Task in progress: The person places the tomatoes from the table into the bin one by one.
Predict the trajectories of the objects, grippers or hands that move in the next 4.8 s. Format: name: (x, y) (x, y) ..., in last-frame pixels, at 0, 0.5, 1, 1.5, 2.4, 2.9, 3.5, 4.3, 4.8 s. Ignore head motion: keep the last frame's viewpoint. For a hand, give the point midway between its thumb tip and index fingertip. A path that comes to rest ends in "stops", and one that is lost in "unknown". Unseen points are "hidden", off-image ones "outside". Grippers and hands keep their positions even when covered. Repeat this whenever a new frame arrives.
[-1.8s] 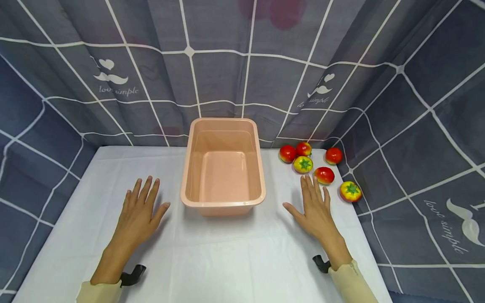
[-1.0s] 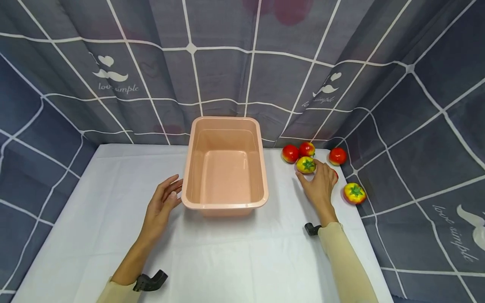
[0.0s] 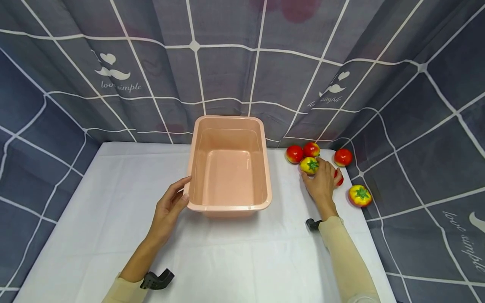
red and yellow tomato: (309, 166) (310, 167) (305, 174) (299, 179) (263, 159) (249, 161) (240, 177) (218, 200) (218, 200)
right hand: (310, 166) (310, 168) (305, 176) (299, 180) (263, 159) (247, 162) (244, 162) (263, 155) (285, 149)

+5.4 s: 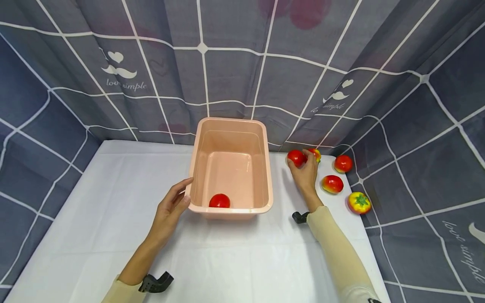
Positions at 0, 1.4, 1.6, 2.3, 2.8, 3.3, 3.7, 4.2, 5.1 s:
red and yellow tomato: (296, 158) (296, 159) (296, 158) (293, 162) (291, 172) (293, 176) (292, 172) (284, 167) (259, 164)
right hand: (296, 155) (296, 158) (296, 158) (292, 162) (290, 172) (292, 176) (292, 172) (284, 168) (258, 164)

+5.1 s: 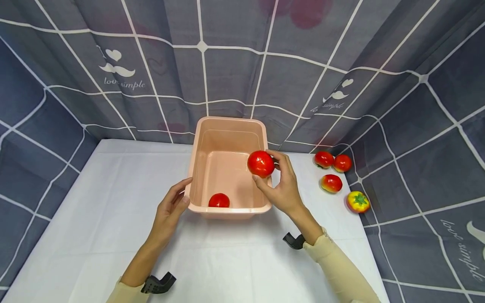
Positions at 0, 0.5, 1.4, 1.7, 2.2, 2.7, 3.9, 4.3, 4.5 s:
red and yellow tomato: (261, 164) (254, 165) (245, 202) stops
right hand: (258, 164) (249, 164) (251, 163) (266, 162) (290, 165) (314, 171) (333, 180) stops

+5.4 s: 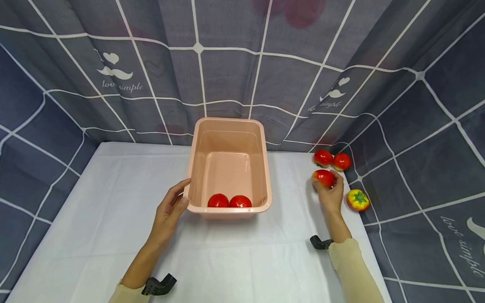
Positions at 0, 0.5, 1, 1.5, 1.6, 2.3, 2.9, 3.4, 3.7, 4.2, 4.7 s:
red and yellow tomato: (324, 178) (309, 178) (301, 180) (300, 179) (299, 177) (274, 163) (258, 162) (228, 154) stops
right hand: (324, 176) (310, 176) (301, 179) (301, 178) (300, 177) (275, 163) (258, 163) (257, 165) (260, 165) (274, 169) (310, 175)

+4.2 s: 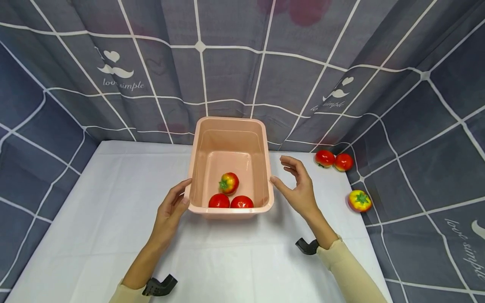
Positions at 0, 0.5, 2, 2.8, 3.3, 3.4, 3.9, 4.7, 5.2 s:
red and yellow tomato: (360, 201) (360, 201) (359, 200) (357, 201) (349, 194) (346, 193) (330, 186) (314, 184) (308, 177)
right hand: (276, 169) (312, 176) (361, 199) (361, 201) (351, 194) (348, 193) (332, 187) (315, 184) (308, 178)

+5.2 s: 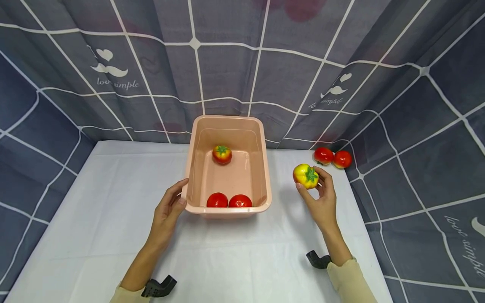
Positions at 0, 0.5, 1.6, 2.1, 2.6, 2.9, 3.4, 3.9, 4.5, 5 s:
red and yellow tomato: (305, 176) (286, 170) (252, 159) (241, 181) stops
right hand: (306, 177) (286, 171) (251, 161) (251, 161) (261, 159) (274, 157) (302, 151) (322, 149) stops

